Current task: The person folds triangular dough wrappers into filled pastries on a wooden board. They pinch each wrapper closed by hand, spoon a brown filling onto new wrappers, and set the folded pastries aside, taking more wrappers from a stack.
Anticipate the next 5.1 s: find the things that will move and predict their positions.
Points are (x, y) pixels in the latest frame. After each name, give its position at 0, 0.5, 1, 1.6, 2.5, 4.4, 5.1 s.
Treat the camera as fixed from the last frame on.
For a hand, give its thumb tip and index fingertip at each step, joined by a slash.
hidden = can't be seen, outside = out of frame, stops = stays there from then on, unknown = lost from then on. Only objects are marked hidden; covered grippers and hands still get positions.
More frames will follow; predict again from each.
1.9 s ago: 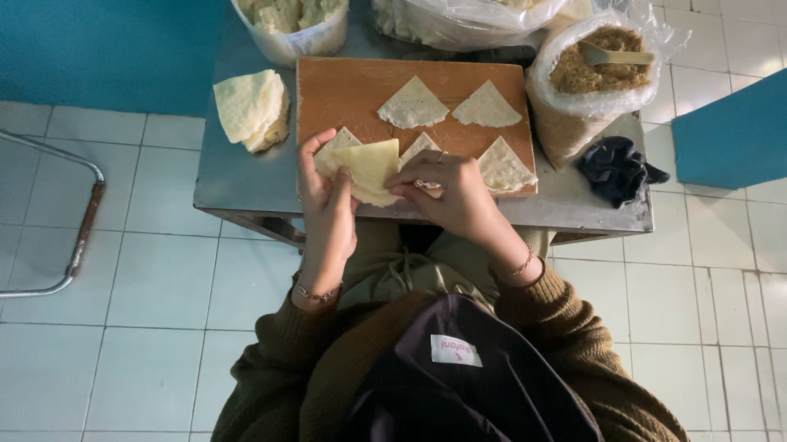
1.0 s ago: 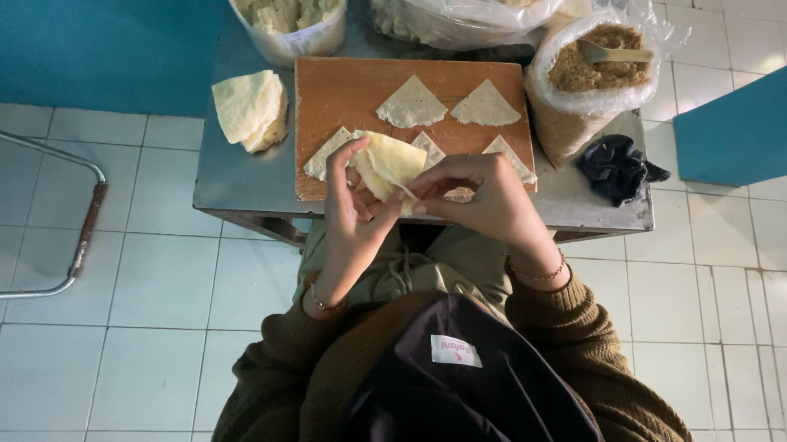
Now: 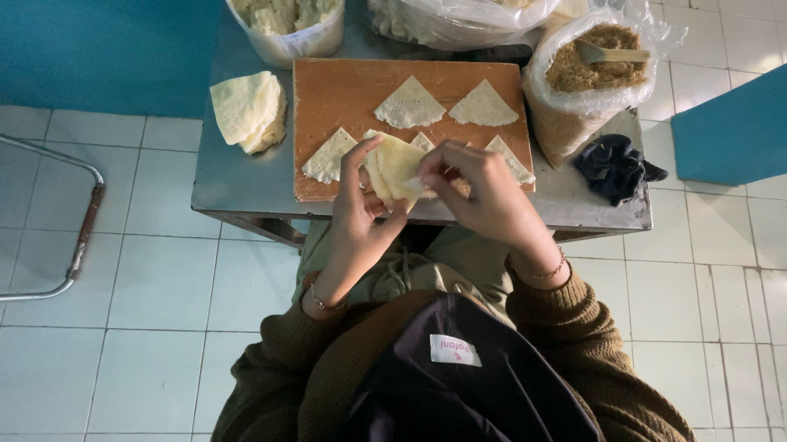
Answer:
small stack of dough wrappers: (392, 167) (362, 170) (295, 134) (140, 115) (151, 27) (181, 52) (181, 52)
triangular dough wrapper: (408, 176) (396, 174) (351, 129) (231, 49) (300, 50) stops
left hand: (406, 203)/(377, 139) (380, 173)/(337, 114) (294, 118)/(212, 21) (48, 80)/outside (129, 5)/(78, 7) (25, 14)/outside (254, 72)/(260, 48)
right hand: (429, 181)/(425, 174) (410, 153)/(399, 142) (342, 92)/(353, 83) (197, 48)/(203, 38) (346, 50)/(331, 25) outside (312, 47)/(305, 19)

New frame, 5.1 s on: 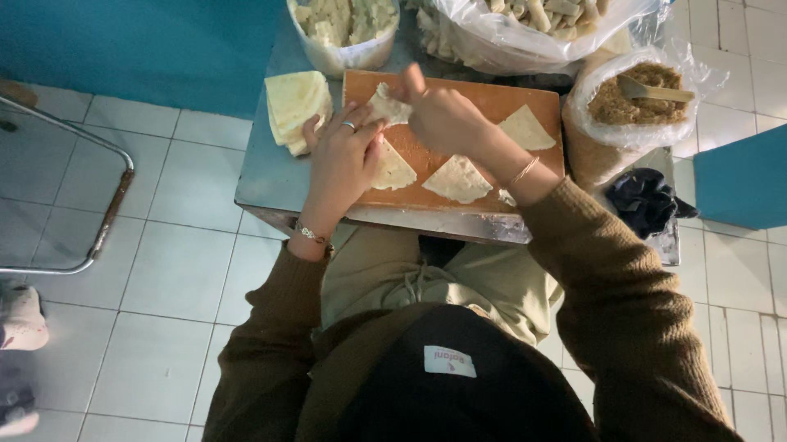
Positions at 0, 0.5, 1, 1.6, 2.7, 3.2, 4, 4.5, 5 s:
left hand: (379, 139)/(385, 123) (377, 141)/(383, 131) (378, 142)/(385, 125) (381, 144)/(388, 127) (453, 156)/(460, 136) (450, 156)/(457, 134) (458, 214)/(465, 192) stops
right hand: (410, 115)/(410, 97) (406, 117)/(392, 100) (412, 125)/(386, 97) (464, 95)/(451, 70) (482, 140)/(462, 104) (507, 124)/(485, 85) (502, 195)/(484, 171) (503, 197)/(478, 166) (513, 200)/(484, 176)

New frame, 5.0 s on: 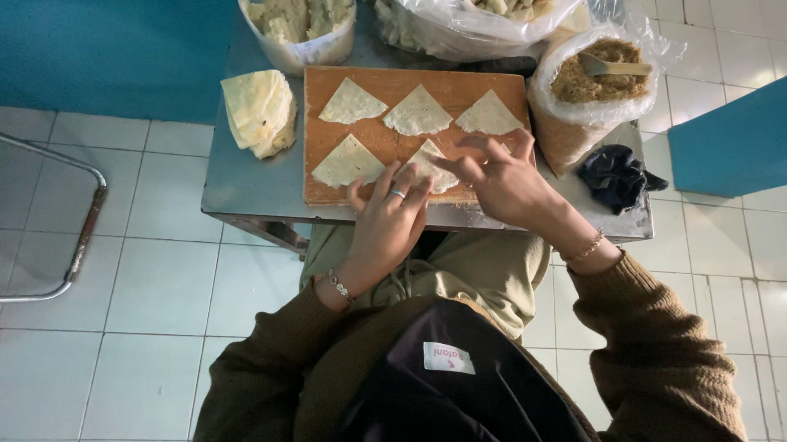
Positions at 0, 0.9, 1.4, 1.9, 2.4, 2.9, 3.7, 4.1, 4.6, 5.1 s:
left hand: (422, 204)/(429, 178) (469, 206)/(470, 184) (495, 211)/(504, 186) (493, 211)/(504, 185) (494, 212)/(506, 187) (483, 155)/(487, 134) (483, 150)/(488, 135) (477, 152)/(487, 135) (472, 156)/(483, 138) (470, 156)/(482, 136)
right hand: (478, 183)/(446, 161) (535, 186)/(528, 152) (544, 180)/(547, 160) (530, 188)/(508, 152) (550, 159)/(524, 127) (513, 127)/(510, 89) (505, 129)/(499, 87) (500, 129)/(504, 85) (509, 139)/(503, 105) (510, 141)/(498, 105)

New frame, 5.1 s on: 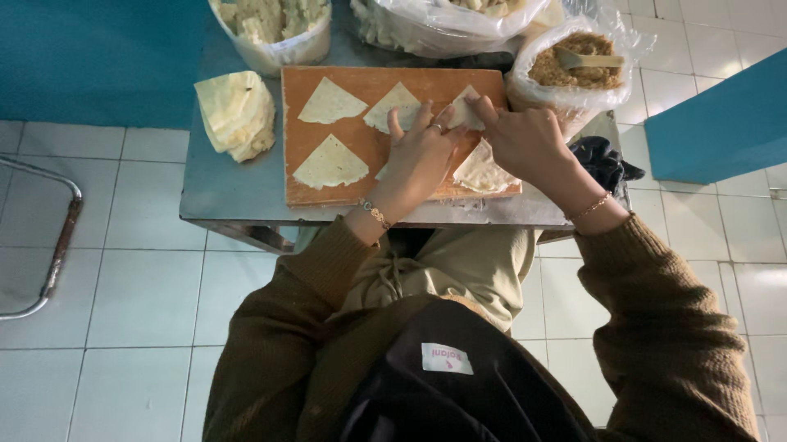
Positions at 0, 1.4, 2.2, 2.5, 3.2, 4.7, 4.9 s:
left hand: (452, 150)/(463, 130) (322, 196)/(326, 182) (318, 200)/(324, 179) (309, 196)/(321, 176) (309, 196)/(319, 175) (310, 202)/(320, 177) (311, 204)/(322, 177)
right hand: (491, 134)/(477, 98) (344, 164)/(311, 148) (346, 91)/(311, 49) (229, 17)/outside unknown

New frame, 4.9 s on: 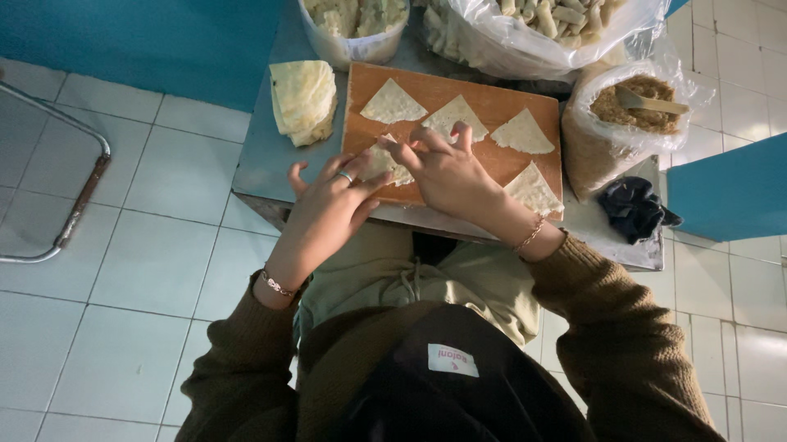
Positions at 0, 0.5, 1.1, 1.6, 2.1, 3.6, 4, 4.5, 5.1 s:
pale plastic spoon: (649, 103) (649, 103) (649, 103) (649, 103) (649, 103) (675, 124) (679, 119) (556, 171) (500, 175)
left hand: (372, 202)/(387, 178) (376, 200)/(390, 178) (374, 204)/(382, 185) (367, 203)/(379, 184) (356, 204)/(365, 189) (367, 185)/(375, 170) (375, 188)/(381, 174) (431, 204)/(439, 184) (448, 196)/(469, 177)
right hand: (419, 168)/(387, 137) (422, 157)/(404, 139) (422, 195)/(403, 153) (432, 188)/(414, 166) (383, 207)/(380, 190) (711, 132)/(693, 146) (735, 135)/(717, 143) (610, 176)/(600, 179) (533, 178)/(530, 194)

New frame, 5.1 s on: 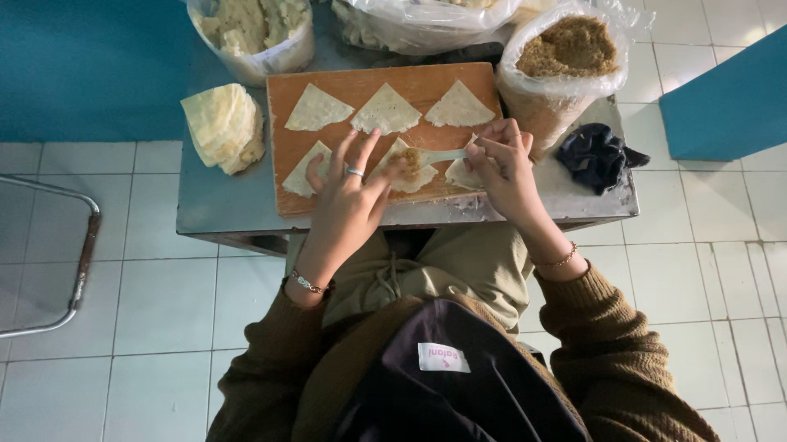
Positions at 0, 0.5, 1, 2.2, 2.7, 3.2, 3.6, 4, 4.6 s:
pale plastic spoon: (437, 156) (439, 153) (475, 150) (515, 160) (515, 159) (519, 116) (500, 99) stops
left hand: (385, 191)/(400, 166) (383, 191)/(401, 165) (394, 190)/(405, 166) (466, 187)/(477, 163) (468, 188)/(477, 167) (448, 153)/(454, 134) (446, 129)/(451, 111) (443, 126)/(459, 107) (432, 128)/(446, 116)
right hand: (467, 152)/(470, 168) (470, 151)/(473, 166) (519, 144)/(512, 161) (550, 163)/(546, 176) (550, 161)/(546, 173) (560, 123)/(555, 128) (534, 109)/(532, 101) (528, 114)/(528, 105) (526, 117)/(528, 108)

